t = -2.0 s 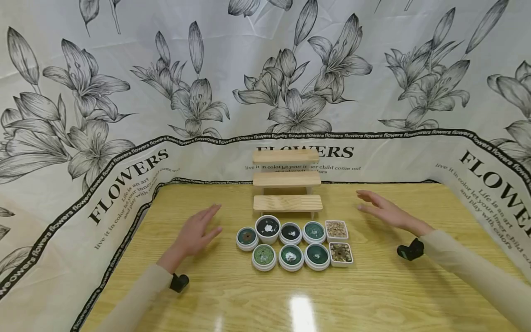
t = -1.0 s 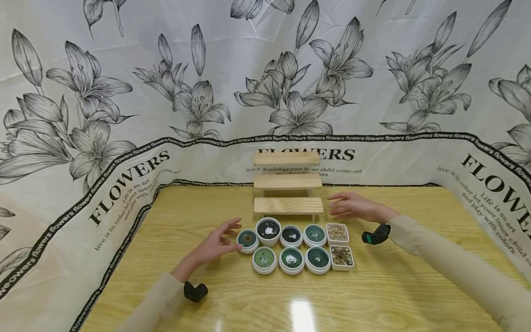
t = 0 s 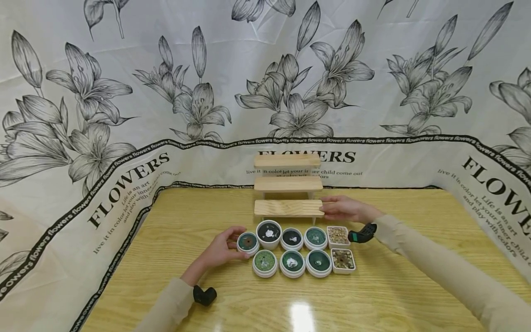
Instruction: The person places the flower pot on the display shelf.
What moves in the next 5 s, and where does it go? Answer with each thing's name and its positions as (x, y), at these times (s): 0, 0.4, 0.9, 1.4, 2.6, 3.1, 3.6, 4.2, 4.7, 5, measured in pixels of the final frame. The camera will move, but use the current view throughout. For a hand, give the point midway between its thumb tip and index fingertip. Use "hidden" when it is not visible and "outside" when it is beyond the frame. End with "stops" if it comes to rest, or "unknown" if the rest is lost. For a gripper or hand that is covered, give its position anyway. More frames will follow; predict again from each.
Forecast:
small white pot with teal top and brown center: (247, 243) (248, 243) (247, 243) (246, 243) (248, 216) (258, 210) (271, 197) (286, 186) (292, 173) (294, 169)
left hand: (256, 241) (257, 243) (257, 243) (256, 243) (257, 216) (268, 210) (279, 198) (295, 187) (301, 174) (304, 170)

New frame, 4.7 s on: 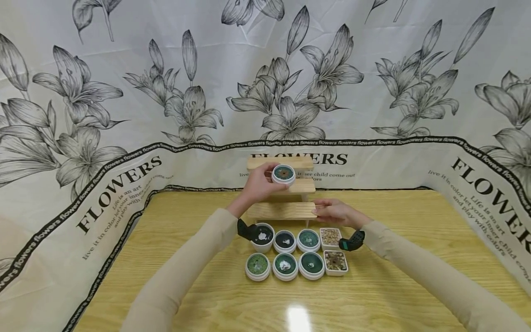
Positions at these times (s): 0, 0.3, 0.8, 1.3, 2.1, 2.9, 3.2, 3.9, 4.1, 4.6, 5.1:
small white pot with teal top and brown center: (284, 175) (286, 171) (293, 165) (297, 159) (302, 157) stops
left hand: (293, 176) (296, 172) (302, 165) (306, 160) (310, 155) (309, 155) (308, 154) (304, 159) (302, 164) (296, 178) (289, 190)

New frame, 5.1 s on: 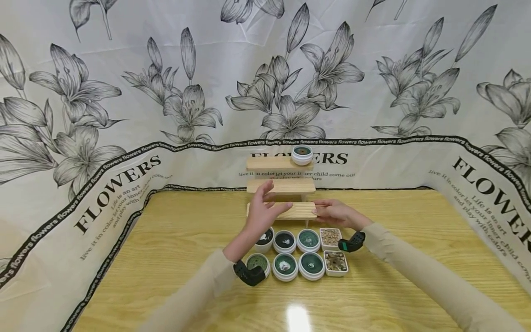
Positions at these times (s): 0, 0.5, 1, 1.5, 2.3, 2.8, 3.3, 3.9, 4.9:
taller white pot with black top: (263, 239) (263, 239) (263, 239) (263, 239) (261, 237) (261, 237) (258, 235) (259, 230) (269, 217)
left hand: (289, 190) (283, 203) (272, 219) (266, 228) (268, 233) (269, 236) (267, 234) (267, 229) (277, 214)

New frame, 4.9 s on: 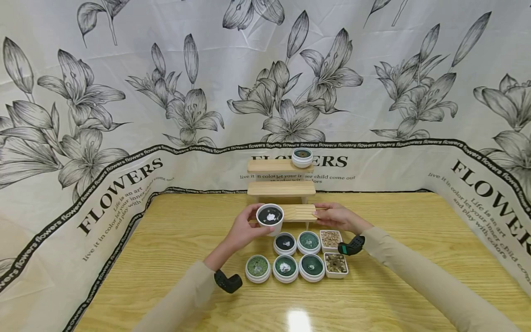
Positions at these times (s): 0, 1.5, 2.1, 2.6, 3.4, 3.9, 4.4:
taller white pot with black top: (270, 219) (276, 184) (277, 170) (275, 158) stops
left hand: (277, 216) (285, 182) (285, 168) (283, 156) stops

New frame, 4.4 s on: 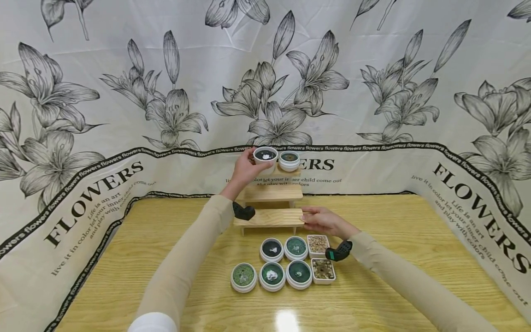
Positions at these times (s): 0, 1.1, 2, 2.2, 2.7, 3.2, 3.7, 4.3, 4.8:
left hand: (272, 156) (271, 157) (264, 169) (262, 175) (262, 193) (262, 213) (256, 231) (255, 255) (254, 266)

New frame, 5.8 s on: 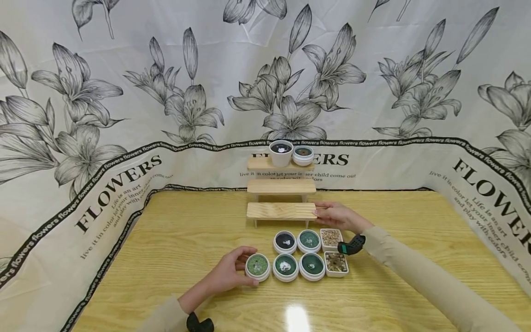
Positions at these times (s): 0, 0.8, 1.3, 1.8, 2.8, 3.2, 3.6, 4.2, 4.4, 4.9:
round white pot with light green top: (257, 267) (258, 267) (259, 267) (257, 266) (256, 249) (256, 241) (258, 236) (257, 222) (256, 217) (256, 202)
left hand: (267, 264) (268, 266) (268, 267) (268, 265) (265, 249) (265, 241) (268, 235) (266, 222) (265, 216) (265, 202)

